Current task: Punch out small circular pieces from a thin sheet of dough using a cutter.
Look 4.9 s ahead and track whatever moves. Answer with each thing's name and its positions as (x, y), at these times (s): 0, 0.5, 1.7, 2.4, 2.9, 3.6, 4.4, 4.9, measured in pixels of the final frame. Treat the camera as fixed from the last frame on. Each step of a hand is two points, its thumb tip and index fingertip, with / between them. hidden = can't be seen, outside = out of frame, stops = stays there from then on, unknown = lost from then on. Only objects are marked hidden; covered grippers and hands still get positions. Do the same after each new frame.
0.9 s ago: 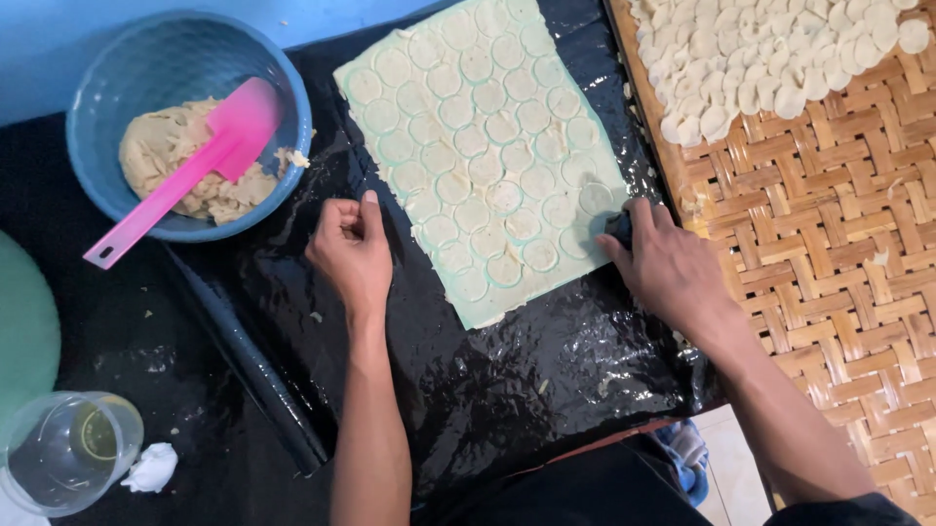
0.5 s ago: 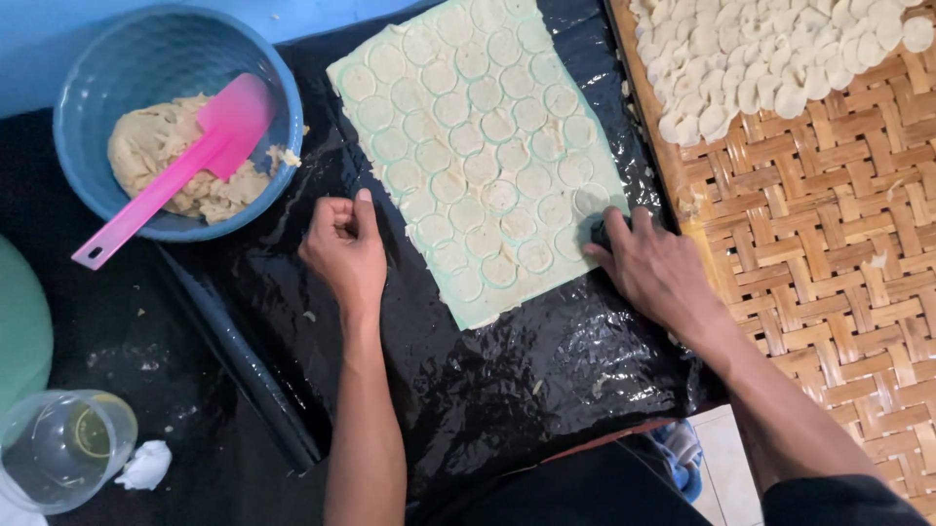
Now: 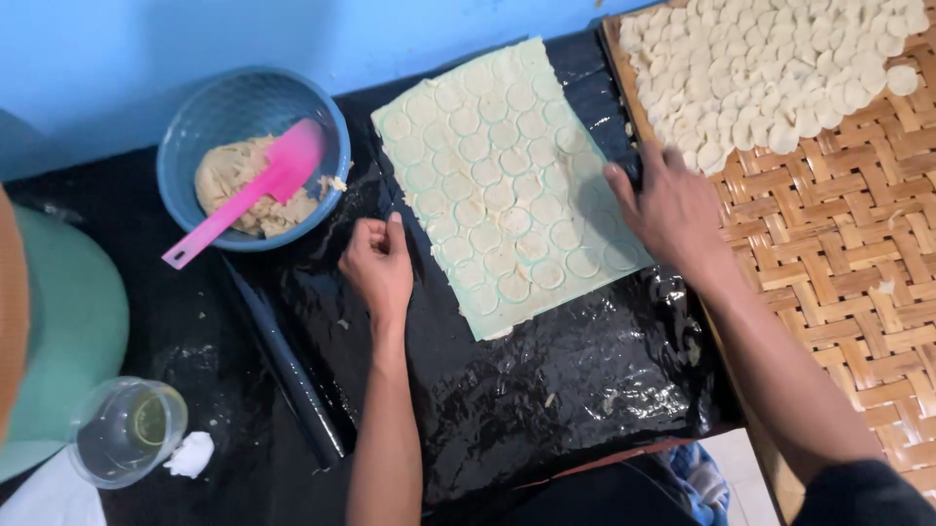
small dark round cutter: (633, 174) hidden (592, 117) stops
strip of scrap dough: hidden hidden (383, 168) (396, 192) (395, 221) (417, 261) (431, 296) (442, 325)
left hand: (396, 214)/(389, 236) (361, 211)/(372, 229) (349, 209)/(374, 221) (352, 211)/(374, 223) (350, 214)/(372, 226) stops
right hand: (609, 172)/(646, 157) (502, 140)/(510, 107) (389, 162)/(388, 160) (406, 186)/(408, 184) (403, 218)/(403, 214) (431, 256)/(434, 250) (441, 299)/(442, 290) (453, 324)/(453, 318)

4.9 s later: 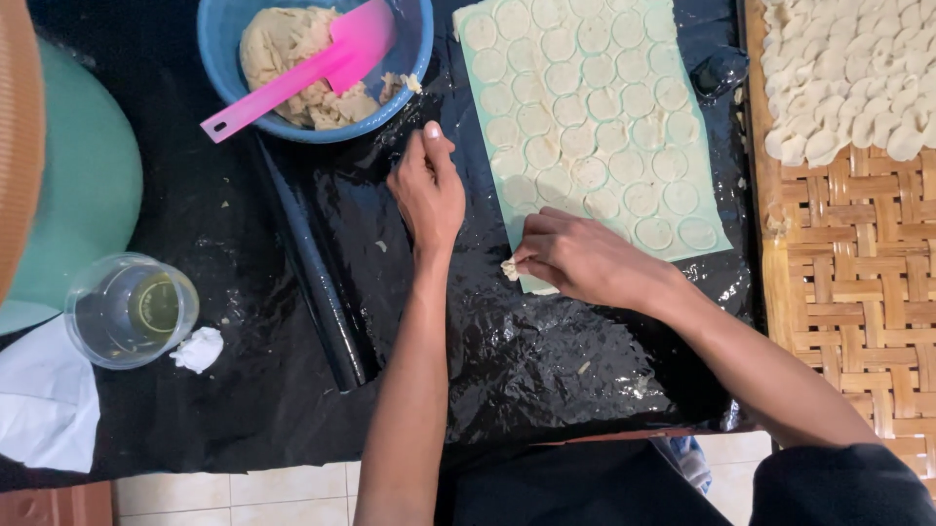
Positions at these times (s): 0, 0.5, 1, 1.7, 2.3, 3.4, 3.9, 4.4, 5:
strip of scrap dough: (510, 269) (525, 281) (579, 265) (609, 263) (665, 239) (896, 180) hidden hidden hidden
left hand: (433, 125)/(445, 146) (434, 123)/(445, 147) (438, 125)/(446, 149) (443, 124)/(448, 149) (448, 120)/(451, 148) (448, 122)/(454, 147) (440, 116)/(448, 142) (455, 106)/(454, 140) (456, 102)/(454, 135)
right hand: (525, 270)/(522, 263) (538, 295)/(523, 275) (598, 271)/(595, 259) (631, 274)/(617, 251) (689, 245)/(686, 229) outside unknown

